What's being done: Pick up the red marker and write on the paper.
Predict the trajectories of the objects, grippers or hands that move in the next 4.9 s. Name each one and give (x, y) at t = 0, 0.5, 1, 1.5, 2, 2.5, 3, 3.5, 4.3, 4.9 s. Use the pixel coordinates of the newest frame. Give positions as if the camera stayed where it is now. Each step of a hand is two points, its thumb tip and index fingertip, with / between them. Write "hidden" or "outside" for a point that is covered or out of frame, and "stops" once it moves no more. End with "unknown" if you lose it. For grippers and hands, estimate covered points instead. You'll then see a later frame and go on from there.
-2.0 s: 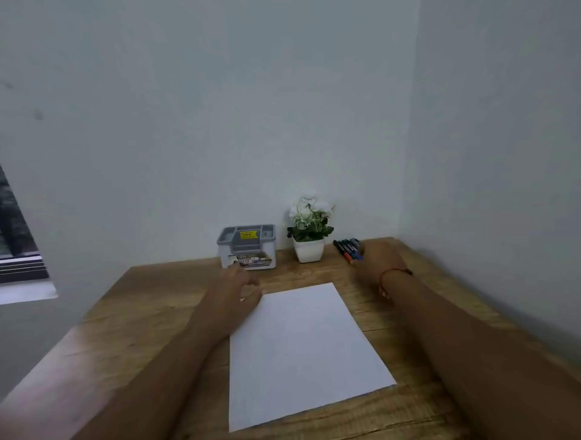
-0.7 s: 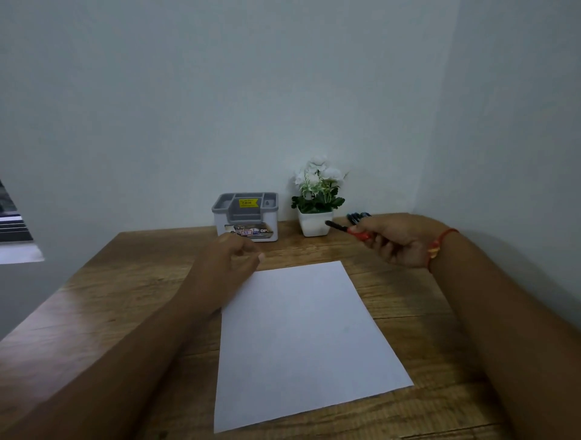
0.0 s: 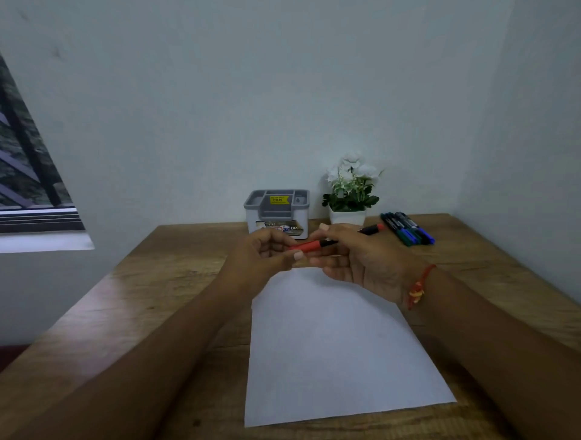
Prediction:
red marker: (340, 239) (336, 241) (351, 232) (331, 271) (333, 267) (307, 260) (296, 271) stops
red marker cap: (306, 247) (303, 249) (274, 245) (269, 264) (272, 268) (267, 269) stops
white paper: (334, 336) (334, 336) (334, 336) (337, 335) (339, 336) (339, 330) (351, 330) stops
left hand: (300, 257)/(295, 246) (298, 256)/(305, 246) (277, 248)/(282, 239) (268, 267)/(269, 254) (262, 293)/(264, 282) (261, 301)/(263, 280) (257, 293)/(268, 286) stops
right hand: (318, 228)/(308, 239) (316, 239)/(303, 247) (332, 217)/(314, 236) (310, 307)/(304, 280) (309, 281)/(305, 276) (278, 268)/(278, 274) (271, 289)/(269, 289) (269, 292)/(267, 293) (270, 288)/(269, 291) (267, 291)/(265, 290)

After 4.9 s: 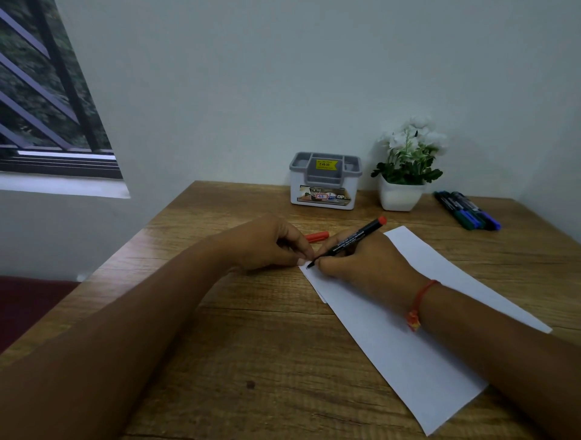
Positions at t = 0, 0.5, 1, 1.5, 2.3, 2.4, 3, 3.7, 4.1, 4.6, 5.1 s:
red marker: (349, 241) (350, 237) (352, 237) (351, 235) (355, 232) (356, 233) (359, 236) (360, 236) stops
right hand: (318, 260)/(315, 258) (319, 258)/(321, 261) (320, 256)/(323, 260) (321, 256)/(329, 263) (325, 251)/(334, 257) (326, 250)/(333, 257) (328, 252)/(326, 255) (333, 251)/(331, 255) stops

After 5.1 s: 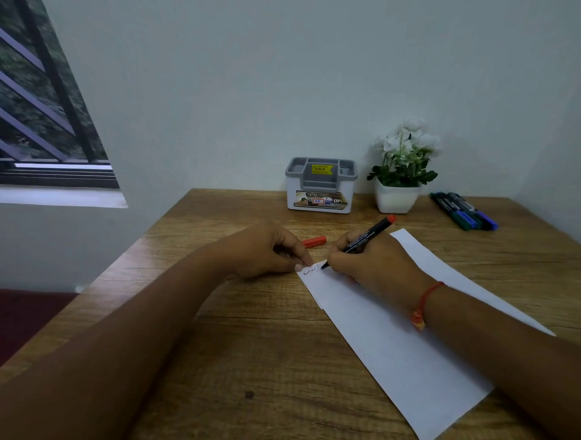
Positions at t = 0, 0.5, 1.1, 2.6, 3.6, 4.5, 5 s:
red marker: (361, 239) (367, 235) (364, 239) (368, 237) (370, 232) (385, 221) (375, 218)
red marker cap: (314, 241) (314, 242) (314, 241) (314, 241) (314, 242) (313, 221) (299, 210)
left hand: (302, 265)/(316, 261) (304, 266)/(316, 261) (301, 265)/(315, 261) (302, 266)/(314, 262) (303, 266)/(315, 261) (314, 227)/(317, 214) (301, 204)/(302, 203)
right hand: (331, 256)/(330, 259) (333, 245)/(337, 252) (335, 250)/(335, 255) (338, 250)/(338, 254) (339, 244)/(342, 250) (368, 213)/(360, 218) (360, 212)/(349, 213)

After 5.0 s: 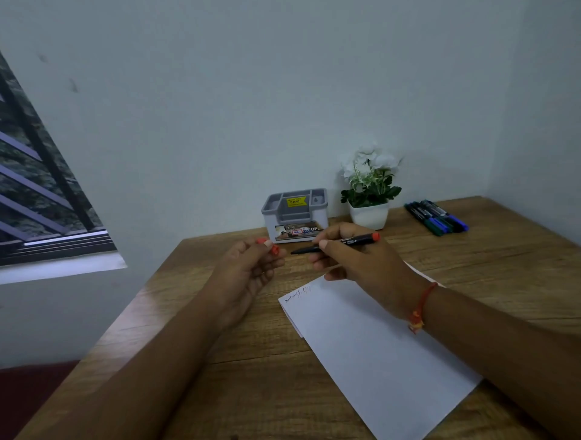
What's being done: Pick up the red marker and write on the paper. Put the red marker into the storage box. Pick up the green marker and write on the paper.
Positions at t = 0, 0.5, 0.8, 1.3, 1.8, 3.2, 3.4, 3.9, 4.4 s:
red marker: (338, 244) (345, 238) (342, 240) (333, 245) (329, 253) (311, 196) stops
red marker cap: (271, 247) (282, 247) (285, 253) (286, 255) (297, 263) (310, 192) stops
green marker cap: (434, 230) (434, 230) (434, 230) (434, 230) (434, 230) (434, 230) (434, 230) (428, 230) (422, 230)
left hand: (271, 242)/(273, 240) (288, 259)/(288, 245) (288, 262)/(292, 248) (287, 263)/(295, 247) (294, 269)/(301, 258) (309, 188)/(307, 180) (309, 195)/(302, 178) (315, 255)/(318, 248) (314, 257)/(315, 251)
right hand: (322, 241)/(313, 243) (331, 233)/(320, 237) (329, 236)/(318, 239) (323, 240)/(318, 244) (315, 252)/(314, 259) (344, 238)/(358, 248) (363, 226)/(376, 231) (432, 227)/(431, 214) (424, 235)/(440, 228)

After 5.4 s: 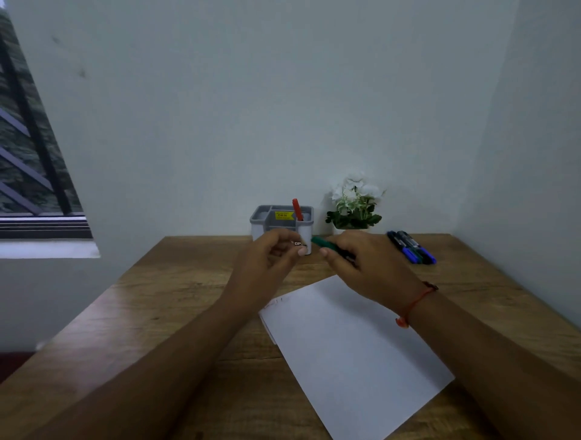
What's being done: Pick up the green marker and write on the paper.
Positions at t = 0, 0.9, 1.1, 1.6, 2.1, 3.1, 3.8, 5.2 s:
green marker: (336, 249) (322, 255) (338, 257) (333, 241) (324, 270) (322, 269) (324, 268) (331, 269)
green marker cap: (322, 242) (301, 249) (274, 246) (272, 279) (277, 294) stops
left hand: (304, 247)/(303, 237) (288, 248)/(288, 244) (267, 249)/(271, 236) (285, 284)/(282, 278) (283, 302)/(293, 291) stops
right hand: (321, 247)/(330, 264) (318, 257)/(309, 242) (327, 255)/(320, 249) (312, 250)/(304, 267) (302, 287)/(298, 292) (302, 289)/(303, 295) (302, 287)/(303, 290) (308, 286)/(310, 293)

